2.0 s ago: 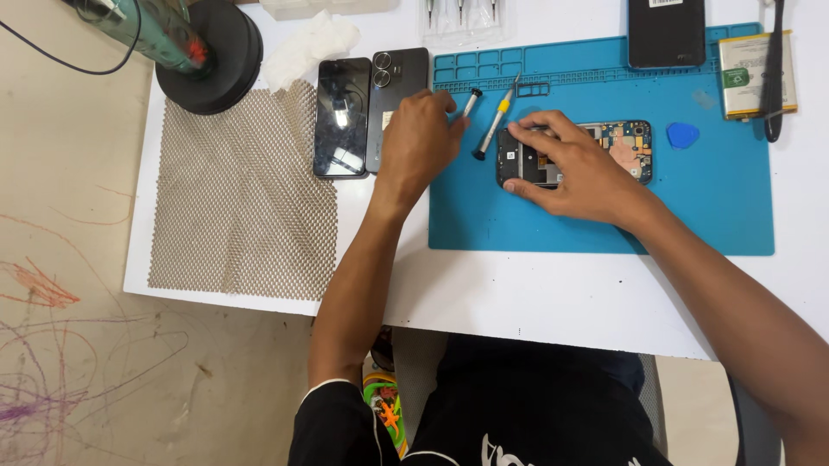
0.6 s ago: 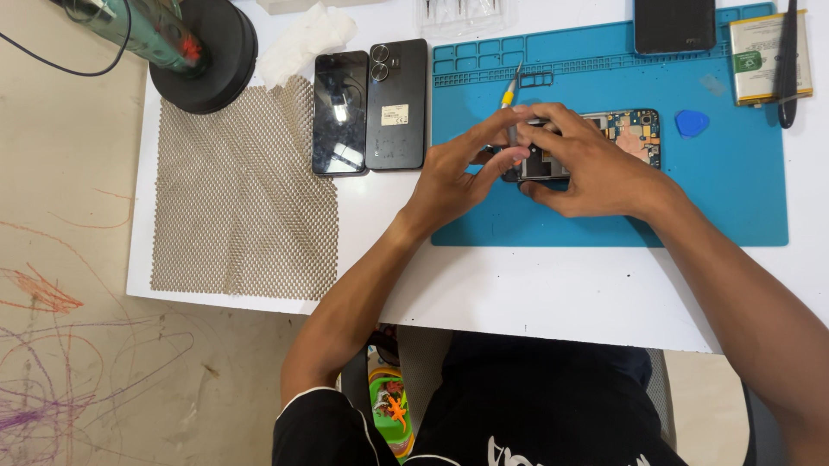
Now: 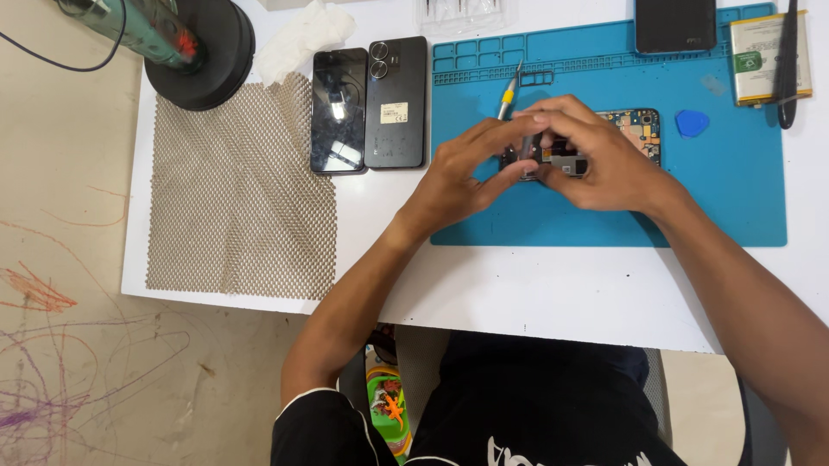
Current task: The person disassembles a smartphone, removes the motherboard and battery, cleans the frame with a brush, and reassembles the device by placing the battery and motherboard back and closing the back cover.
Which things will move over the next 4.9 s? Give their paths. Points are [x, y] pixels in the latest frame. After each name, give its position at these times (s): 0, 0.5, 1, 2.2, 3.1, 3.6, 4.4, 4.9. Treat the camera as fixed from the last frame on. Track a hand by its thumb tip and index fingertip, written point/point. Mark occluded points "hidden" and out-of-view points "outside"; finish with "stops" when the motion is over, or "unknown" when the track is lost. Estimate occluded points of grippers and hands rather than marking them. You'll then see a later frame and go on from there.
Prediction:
silver screwdriver with red band: [528, 146] [531, 147] [534, 157] [530, 142] [491, 114] [498, 118] stops
left hand: [530, 171]/[541, 121] [535, 172]/[547, 130] [535, 169]/[549, 149] [536, 171]/[546, 112] [504, 135]/[482, 75] [514, 141]/[498, 78] [509, 144]/[518, 90] [509, 136]/[507, 93]
right hand: [535, 179]/[515, 126] [531, 173]/[523, 142] [526, 177]/[537, 163] [527, 176]/[537, 169] [517, 196]/[527, 138] [518, 197]/[528, 141] [537, 158]/[535, 116] [545, 155]/[537, 114]

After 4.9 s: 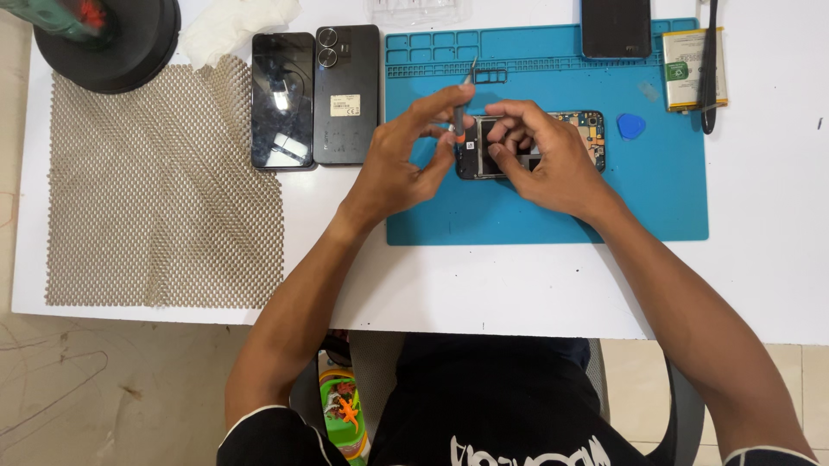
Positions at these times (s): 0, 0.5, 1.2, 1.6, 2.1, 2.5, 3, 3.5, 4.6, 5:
silver screwdriver with red band: [459, 120] [460, 106] [479, 109] [485, 107] [485, 110] [486, 113] [480, 105] [492, 116] [484, 101] [517, 69]
left hand: [462, 134]/[465, 91] [475, 125]/[460, 68] [493, 135]/[492, 80] [498, 118]/[504, 72] [492, 125]/[498, 82] [495, 123]/[502, 78] [485, 120]/[489, 65] [492, 138]/[496, 90] [480, 120]/[459, 45] [495, 87]/[499, 66]
right hand: [494, 154]/[488, 111] [494, 156]/[486, 112] [492, 155]/[487, 113] [482, 136]/[485, 119] [481, 132]/[484, 130] [477, 131]/[489, 120] [473, 144]/[474, 108] [478, 133]/[477, 123] [580, 198]/[583, 104] [583, 154]/[596, 98]

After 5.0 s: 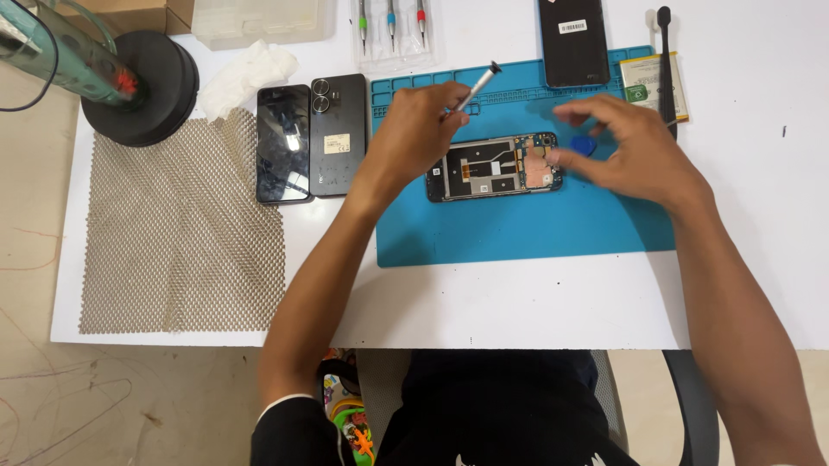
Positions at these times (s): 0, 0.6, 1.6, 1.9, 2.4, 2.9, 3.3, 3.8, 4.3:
silver screwdriver with red band: [469, 97] [475, 123] [481, 116] stops
white battery with yellow edges: [653, 88] [653, 88] [653, 88] [653, 82] [656, 80] [613, 82] [567, 104] stops
black toothbrush: [666, 73] [666, 73] [692, 63] [659, 65] stops
left hand: [466, 117]/[468, 100] [455, 129]/[476, 118] [498, 154]/[509, 150] [499, 155]/[511, 149] [498, 154]/[516, 141] [484, 159]/[507, 154] [491, 171]/[498, 163] [489, 165]/[508, 154] [491, 162]/[514, 148]
right hand: [552, 167]/[556, 118] [617, 111]/[614, 99] [616, 114]/[671, 76] [627, 93]/[645, 81] [663, 77]/[680, 72] [624, 84]/[633, 76] [574, 107]/[584, 95] [577, 106]/[587, 95] [571, 109]/[581, 97]

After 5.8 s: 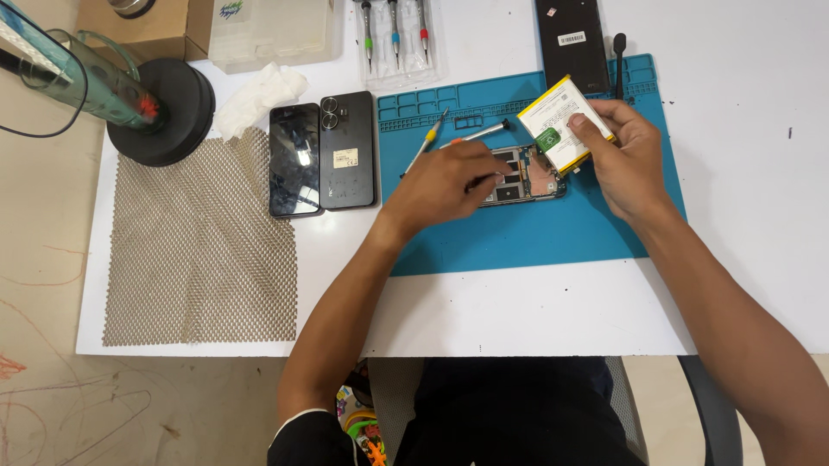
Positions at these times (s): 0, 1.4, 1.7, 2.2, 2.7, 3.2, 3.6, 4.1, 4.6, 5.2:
opened smartphone with exposed motherboard: [496, 176] [501, 177] [503, 177] [503, 176] [503, 176] [504, 178] [527, 158] [514, 183] [485, 162] [477, 168]
white battery with yellow edges: [566, 126] [521, 174] [493, 167] [487, 176] [484, 176] [486, 182] [518, 173] [511, 197] [481, 179] [471, 184]
black toothbrush: [619, 84] [619, 84] [619, 84] [619, 84] [619, 84] [619, 84] [619, 84] [619, 84] [623, 84] [553, 133]
left hand: [496, 181]/[507, 172] [505, 215]/[509, 132] [486, 206]/[470, 145] [478, 218]/[476, 158] [483, 199]/[483, 155] [490, 186]/[480, 154] [511, 174]/[499, 161] [516, 154]/[518, 146] [484, 121]/[498, 129] [480, 112]/[490, 157]
right hand: [576, 117]/[573, 107] [535, 160]/[539, 140] [549, 148]/[555, 120] [531, 198]/[525, 158] [524, 212]/[527, 145] [526, 214]/[528, 122] [570, 127]/[562, 145] [560, 141]/[556, 151] [622, 112]/[631, 104] [569, 147]/[577, 140]

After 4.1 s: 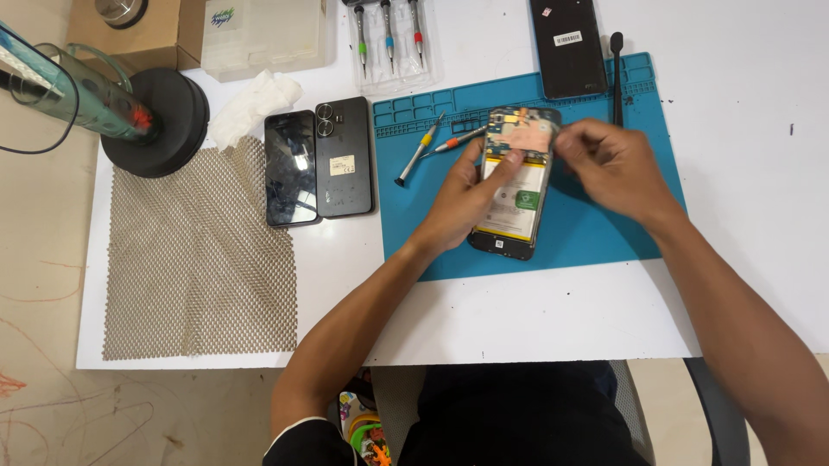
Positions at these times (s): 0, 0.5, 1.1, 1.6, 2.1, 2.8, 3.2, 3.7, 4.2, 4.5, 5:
opened smartphone with exposed motherboard: [514, 184] [484, 164] [477, 170] [486, 187] [468, 161] [462, 153] [462, 153] [458, 151] [442, 135] [452, 100] [473, 77]
white battery with yellow edges: [512, 198] [481, 181] [471, 186] [478, 202] hidden hidden hidden hidden hidden hidden hidden
black toothbrush: [617, 96] [627, 83] [565, 138] [577, 123] [530, 200] [516, 204] [511, 222] [512, 215] [528, 241] [516, 202] [561, 188]
left hand: [516, 155]/[518, 146] [483, 123]/[497, 130] [478, 113]/[490, 158] [496, 139]/[506, 171] [465, 106]/[471, 153] [456, 99]/[470, 146] [455, 98]/[466, 150] [450, 101]/[463, 151] [425, 81]/[448, 129] [426, 38]/[462, 96] [449, 8]/[492, 72]
right hand: [560, 142]/[556, 151] [623, 111]/[632, 103] [569, 147]/[578, 140] [584, 130]/[592, 136] [538, 211]/[547, 196] [523, 214]/[537, 203] [522, 230]/[526, 213] [517, 223]/[522, 207] [548, 249]/[514, 250] [525, 233]/[515, 194] [539, 236]/[529, 174]

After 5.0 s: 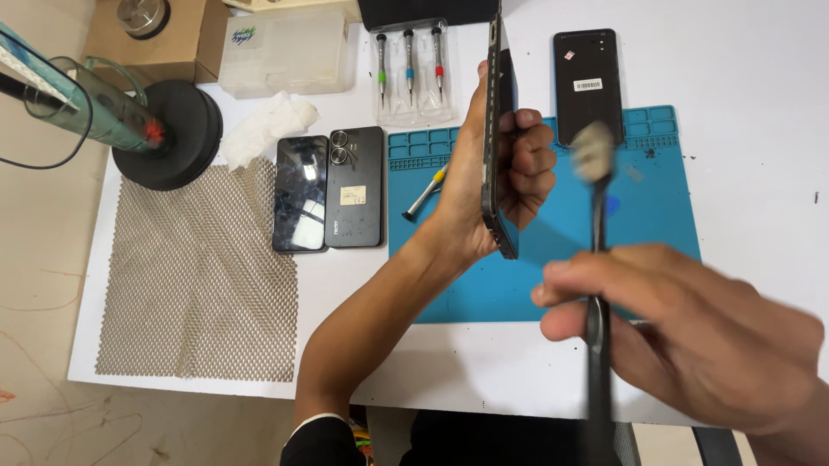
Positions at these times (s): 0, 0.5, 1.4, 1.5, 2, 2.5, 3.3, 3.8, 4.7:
opened smartphone with exposed motherboard: [497, 129] [515, 147] [513, 140] [509, 140] [512, 145] [528, 149] [523, 168] [491, 152] [491, 143]
black toothbrush: [598, 298] [566, 367] [556, 368] [554, 370] [600, 341] [614, 333] [598, 317] [597, 329] [606, 302]
left hand: [478, 59]/[517, 127] [499, 68]/[536, 139] [492, 70]/[526, 140] [489, 73]/[522, 142] [489, 70]/[521, 139] [510, 76]/[537, 145] [506, 90]/[544, 159] [436, 88]/[498, 138] [429, 78]/[488, 129]
right hand: [562, 321]/[557, 260] [508, 386]/[539, 365] [500, 403]/[538, 380] [500, 393]/[538, 375] [570, 377]/[593, 362] [596, 317]/[608, 374] [577, 337]/[589, 361] [587, 329]/[595, 355] [614, 296]/[599, 350]

